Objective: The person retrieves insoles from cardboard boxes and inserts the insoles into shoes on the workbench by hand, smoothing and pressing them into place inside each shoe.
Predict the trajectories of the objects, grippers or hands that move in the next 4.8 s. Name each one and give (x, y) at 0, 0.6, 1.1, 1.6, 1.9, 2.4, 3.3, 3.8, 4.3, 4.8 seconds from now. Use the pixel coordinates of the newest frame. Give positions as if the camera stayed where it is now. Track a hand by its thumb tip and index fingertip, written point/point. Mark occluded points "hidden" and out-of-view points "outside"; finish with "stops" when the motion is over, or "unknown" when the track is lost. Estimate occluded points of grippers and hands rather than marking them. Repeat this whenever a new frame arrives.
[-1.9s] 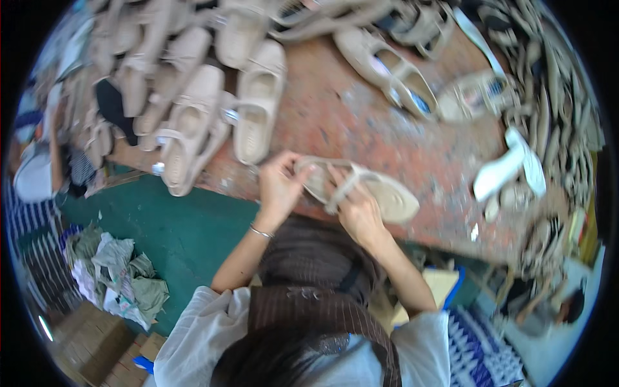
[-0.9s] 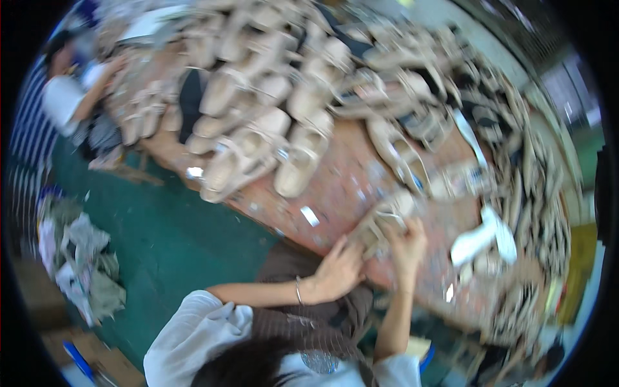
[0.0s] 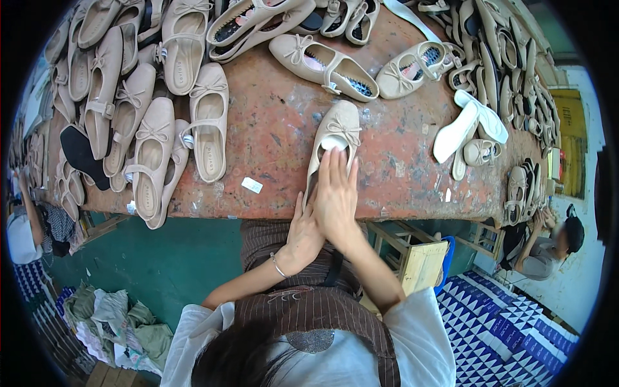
beige insole with white underside: (456, 133) (456, 133) (439, 131) (442, 156) (434, 170) (416, 186) (415, 179) (371, 198) (315, 185) (309, 185)
beige strap shoe with bow: hidden hidden outside outside (348, 104) outside hidden hidden hidden hidden
beige strap shoe with bow: hidden hidden hidden hidden hidden hidden (403, 28) (302, 185) stops
right hand: (325, 168)/(333, 136) (320, 150)/(317, 135) (442, 133)/(457, 134) (461, 152)/(448, 137) (458, 166)/(438, 146) (435, 180)/(417, 165) (433, 174)/(410, 157) (352, 210)/(346, 196) (295, 196)/(291, 191) (292, 194)/(281, 188)

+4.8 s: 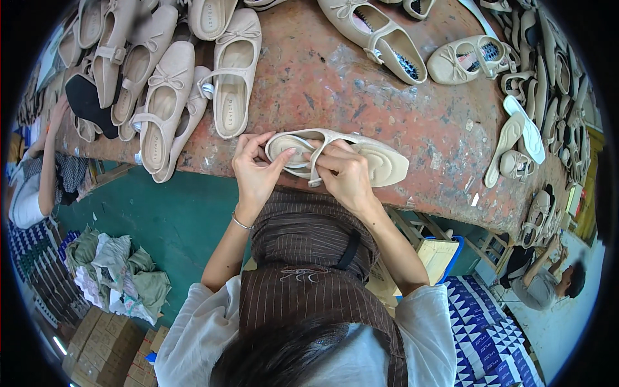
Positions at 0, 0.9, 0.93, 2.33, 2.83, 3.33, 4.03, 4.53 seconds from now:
beige insole with white underside: (339, 158) (343, 128) (342, 128) (349, 117) (345, 109) (340, 101) hidden hidden
beige strap shoe with bow: (324, 156) (334, 136) (333, 131) (348, 120) (345, 114) (341, 105) hidden hidden
beige insole with white underside: (504, 147) (504, 147) (504, 147) (504, 147) (504, 147) (504, 147) (490, 145) (490, 183)
white insole: (526, 129) (526, 129) (526, 129) (526, 129) (526, 129) (526, 129) (518, 133) (491, 139)
left hand: (290, 150)/(273, 135) (289, 156)/(286, 160) (297, 163)/(291, 166) (344, 197)/(349, 174) (338, 194)/(342, 178) (330, 166)/(325, 156) outside (431, 34)/(428, 23)
right hand: (317, 163)/(306, 155) (363, 144)/(366, 124) (370, 131)/(381, 112) (344, 134)/(354, 111) (339, 125)/(346, 104) (374, 133)/(367, 118) (483, 147)/(495, 145) (485, 181)/(488, 173)

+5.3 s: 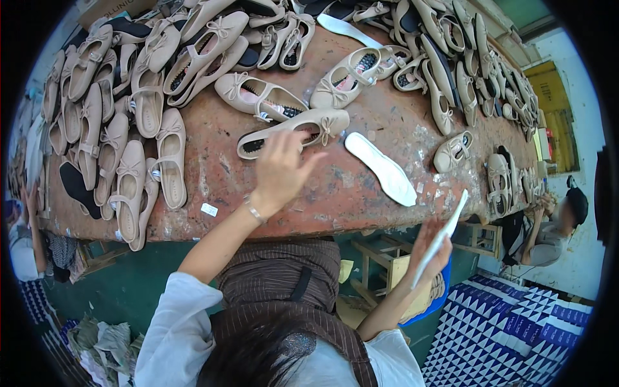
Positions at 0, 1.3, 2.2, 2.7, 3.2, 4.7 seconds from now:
beige insole with white underside: (440, 238) (261, 201) (266, 209) (261, 180) hidden hidden
beige strap shoe with bow: (293, 134) (255, 204) (262, 209) (264, 187) (267, 172) (130, 86)
left hand: (322, 158)/(304, 136) (237, 220)/(213, 193) (217, 194)/(218, 196) (254, 226)/(247, 227) (283, 242)/(278, 222) (143, 149)/(131, 115)
right hand: (445, 237)/(443, 217) (254, 217)/(248, 212) (250, 223)/(232, 211) (279, 156)/(288, 128) (266, 185)/(262, 164) (327, 185)/(318, 169)

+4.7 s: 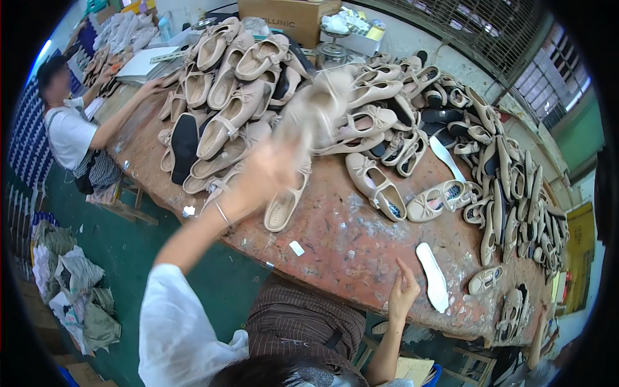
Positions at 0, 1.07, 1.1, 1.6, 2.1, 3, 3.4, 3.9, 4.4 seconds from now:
armful of beige shoes: (426, 102) (426, 102) (426, 102) (426, 102) (437, 137) (426, 158) (431, 154) (447, 155) (437, 164)
beige strap shoe with bow: hidden hidden hidden hidden hidden hidden hidden (475, 93) (456, 117)
beige strap shoe with bow: hidden hidden hidden hidden hidden hidden (443, 71) (443, 71) (429, 78)
left hand: (288, 169)/(301, 139) (310, 254)/(313, 240) (310, 255)/(312, 240) (308, 263)/(313, 245) (443, 67)/(438, 65) (452, 88)/(445, 86) (450, 99)/(444, 107) (452, 142)/(442, 140) (419, 88)/(423, 80)
right hand: (396, 272)/(395, 258) (424, 280)/(438, 274) (424, 280)/(439, 276) (419, 288)/(436, 279) (508, 129)/(503, 132) (484, 127)/(482, 123) (479, 131)/(475, 130) (482, 167)/(475, 165) (458, 117)/(474, 114)

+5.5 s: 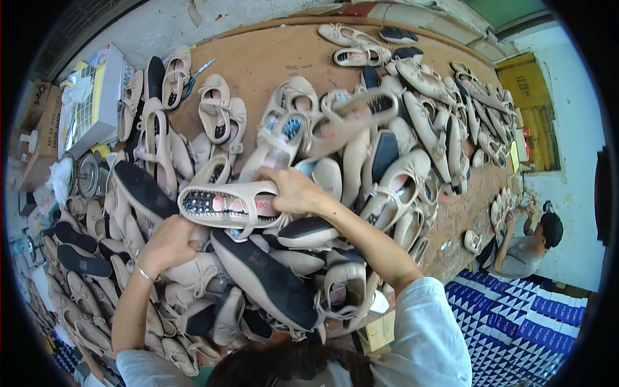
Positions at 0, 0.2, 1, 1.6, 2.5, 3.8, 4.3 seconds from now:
beige strap shoe with bow: (242, 204) (229, 224) hidden hidden hidden hidden hidden
bunch of beige and white insoles: hidden hidden hidden (343, 366) (343, 366) (348, 367) (325, 368)
left hand: (197, 239)/(204, 218) (178, 263)/(177, 249) (232, 309)/(219, 296) (289, 334)/(285, 344) (375, 332)/(387, 327) (376, 336)/(388, 327) unknown
right hand: (266, 197)/(259, 174) (245, 232)/(248, 194) (400, 369)/(403, 365) (299, 371)/(301, 367) (352, 338)/(363, 346) (331, 356)/(335, 353) (328, 376)/(315, 378)

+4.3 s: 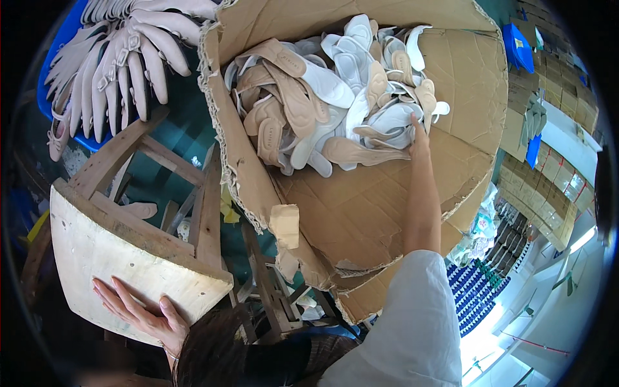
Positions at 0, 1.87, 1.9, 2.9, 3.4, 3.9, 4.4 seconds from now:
bunch of beige and white insoles: (392, 111) (376, 95) (380, 94) hidden hidden outside outside
right hand: (414, 112)/(416, 127) (391, 98)/(384, 95) (396, 98)/(388, 95) unknown

